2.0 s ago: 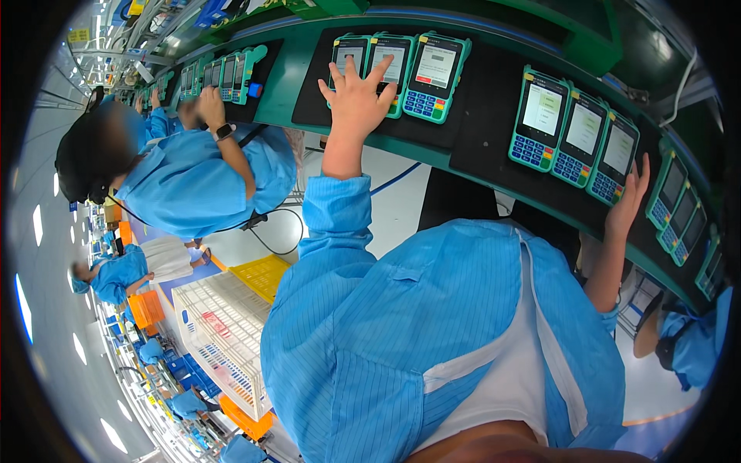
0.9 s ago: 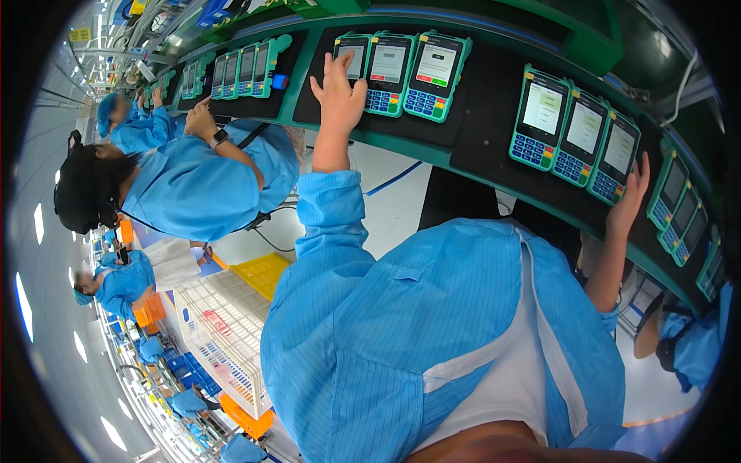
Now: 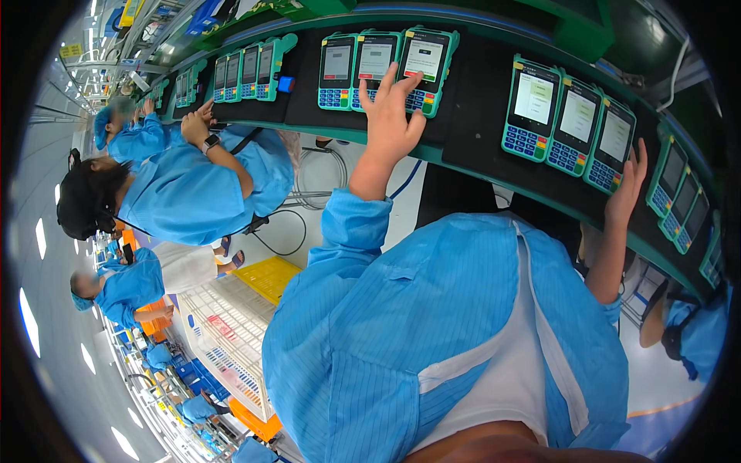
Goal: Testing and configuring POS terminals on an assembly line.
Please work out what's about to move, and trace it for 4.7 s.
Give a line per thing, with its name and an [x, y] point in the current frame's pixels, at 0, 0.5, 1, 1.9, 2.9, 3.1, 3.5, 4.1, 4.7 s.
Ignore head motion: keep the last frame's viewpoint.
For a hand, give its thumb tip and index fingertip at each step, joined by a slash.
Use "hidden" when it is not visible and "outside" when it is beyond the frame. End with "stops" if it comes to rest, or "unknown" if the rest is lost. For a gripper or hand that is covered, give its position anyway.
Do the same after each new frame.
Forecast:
left hand: [413, 111]/[415, 81] [360, 111]/[349, 91] [339, 95]/[321, 78] [372, 97]/[374, 80] [294, 106]/[282, 106] [267, 112]/[270, 111] [278, 92]/[284, 97] [292, 80]/[289, 91] [287, 55]/[284, 55]
right hand: [630, 161]/[641, 142] [630, 160]/[641, 141] [630, 159]/[641, 140] [630, 160]/[641, 141] [634, 162]/[630, 138] [641, 164]/[641, 140] stops

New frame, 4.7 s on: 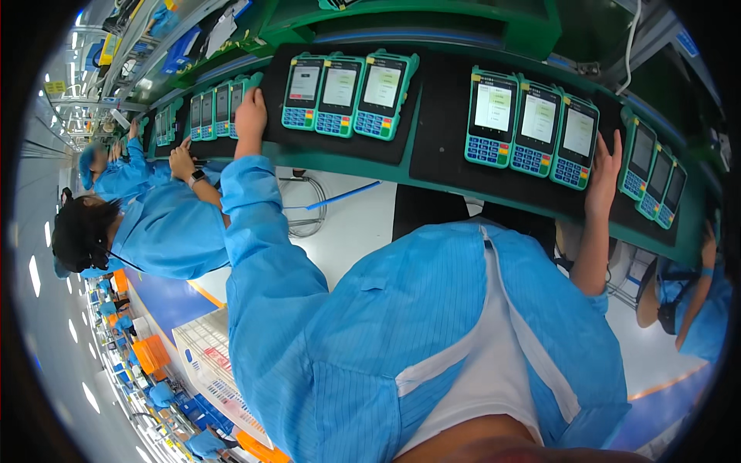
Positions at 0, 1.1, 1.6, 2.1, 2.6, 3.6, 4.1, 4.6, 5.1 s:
teal POS terminal: [302, 93] [427, 105] [483, 114] [452, 116] stops
teal POS terminal: hidden outside outside outside outside outside [334, 115] [401, 114] [406, 117]
black mat carrying terminals: [338, 106] [464, 117] [511, 134] [486, 128] [471, 126] stops
black mat carrying terminals: [515, 127] [628, 175] [647, 175] stops
left hand: [257, 90]/[255, 90] [367, 106]/[356, 99] [413, 112]/[397, 99] [417, 113]/[401, 91] [449, 95]/[424, 78] outside [321, 66]/[324, 60] [405, 58]/[404, 64] [370, 81]/[383, 69]
right hand: [613, 153]/[615, 132] [605, 178]/[615, 153] [583, 146]/[602, 119] [556, 134]/[573, 105] [559, 140]/[578, 110] [561, 137]/[576, 111] [563, 135]/[579, 110] [493, 76]/[490, 57] [453, 75]/[448, 68]

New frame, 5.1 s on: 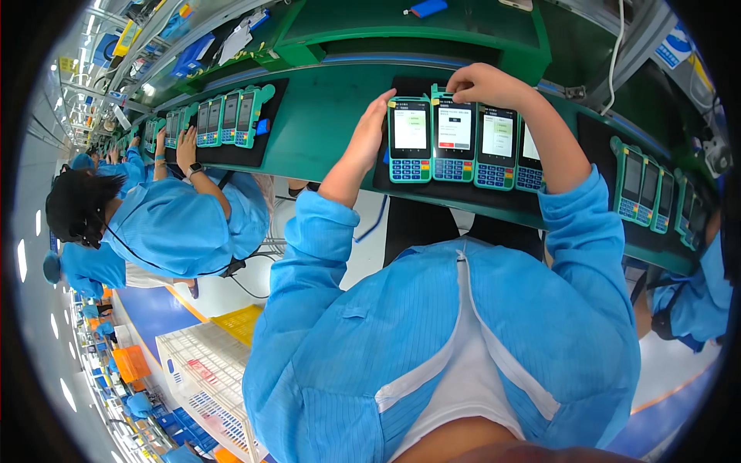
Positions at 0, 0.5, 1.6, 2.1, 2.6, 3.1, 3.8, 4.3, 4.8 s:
teal POS terminal: [454, 137] [463, 99] [513, 8] hidden hidden hidden hidden [489, 12] [489, 12]
teal POS terminal: [409, 139] [429, 146] [498, 146] stops
black mat carrying terminals: [463, 146] [463, 146] [463, 146] [463, 146] [463, 146] [483, 151] [506, 153] stops
black mat carrying terminals: [234, 126] [234, 126] [234, 126] [234, 126] [234, 126] [234, 126] [234, 126] [292, 127] [291, 129]
left hand: [380, 101]/[391, 92] [403, 102]/[417, 96] [367, 139]/[389, 126] [371, 139]/[395, 131] [395, 145]/[381, 130] [403, 122]/[386, 117] [418, 133]/[407, 121] [345, 172]/[342, 155] [337, 142]/[326, 124]
right hand: [456, 99]/[451, 93] [485, 76]/[479, 61] outside [429, 7]/[432, 5] [500, 50]/[497, 40] [554, 169]/[565, 149] [573, 175]/[592, 154] [595, 177]/[605, 160] [600, 180]/[611, 164]

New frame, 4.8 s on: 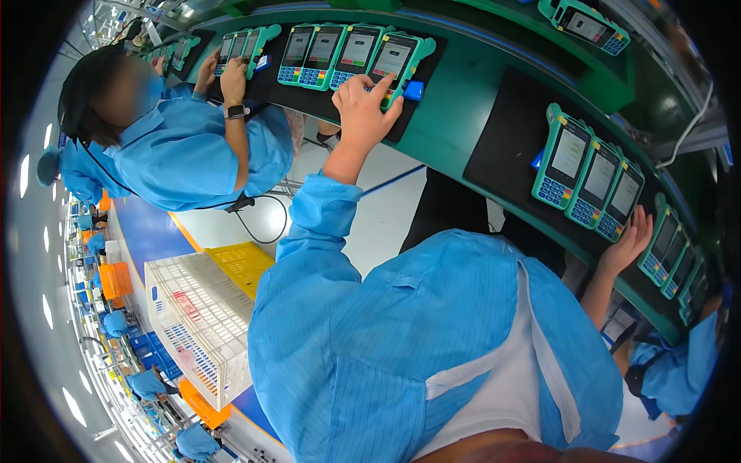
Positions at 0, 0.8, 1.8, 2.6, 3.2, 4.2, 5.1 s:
black mat carrying terminals: [345, 72] [345, 72] [345, 72] [345, 72] [345, 72] [347, 69] [406, 85]
left hand: [396, 100]/[390, 77] [333, 74]/[323, 62] [299, 55]/[297, 44] [324, 55]/[326, 42] [358, 63]/[366, 47] [402, 131]/[405, 114] [461, 146]/[456, 148]
right hand: [636, 227]/[650, 216] [637, 229]/[650, 219] [636, 231]/[650, 223] [635, 233]/[649, 223] [636, 234]/[649, 224] [634, 234]/[648, 223] [622, 244]/[649, 241]

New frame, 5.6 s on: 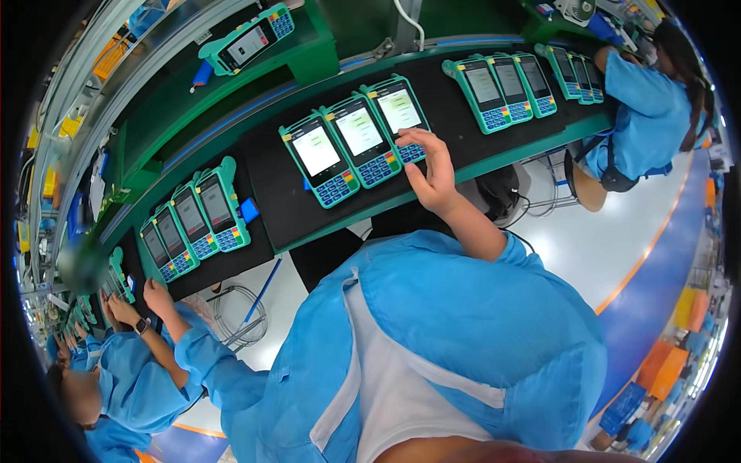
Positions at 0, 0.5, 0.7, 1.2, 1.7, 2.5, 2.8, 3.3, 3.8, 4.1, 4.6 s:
black mat carrying terminals: [203, 229] [208, 221] [215, 220] [203, 232] stops
left hand: [152, 278]/[150, 276] [159, 263]/[162, 264] [158, 264]/[164, 262] [160, 273]/[159, 267] [192, 248]/[177, 240] [177, 261]/[161, 258] [169, 247]/[155, 241] [169, 251]/[154, 241] [182, 238]/[154, 233] [192, 235]/[170, 226] [224, 234]/[210, 220]
right hand: [410, 164]/[410, 134] [431, 146]/[437, 116] [386, 152]/[378, 126] [242, 210]/[230, 169] [235, 220]/[221, 187] [282, 241]/[262, 208] [287, 238]/[275, 213] stops

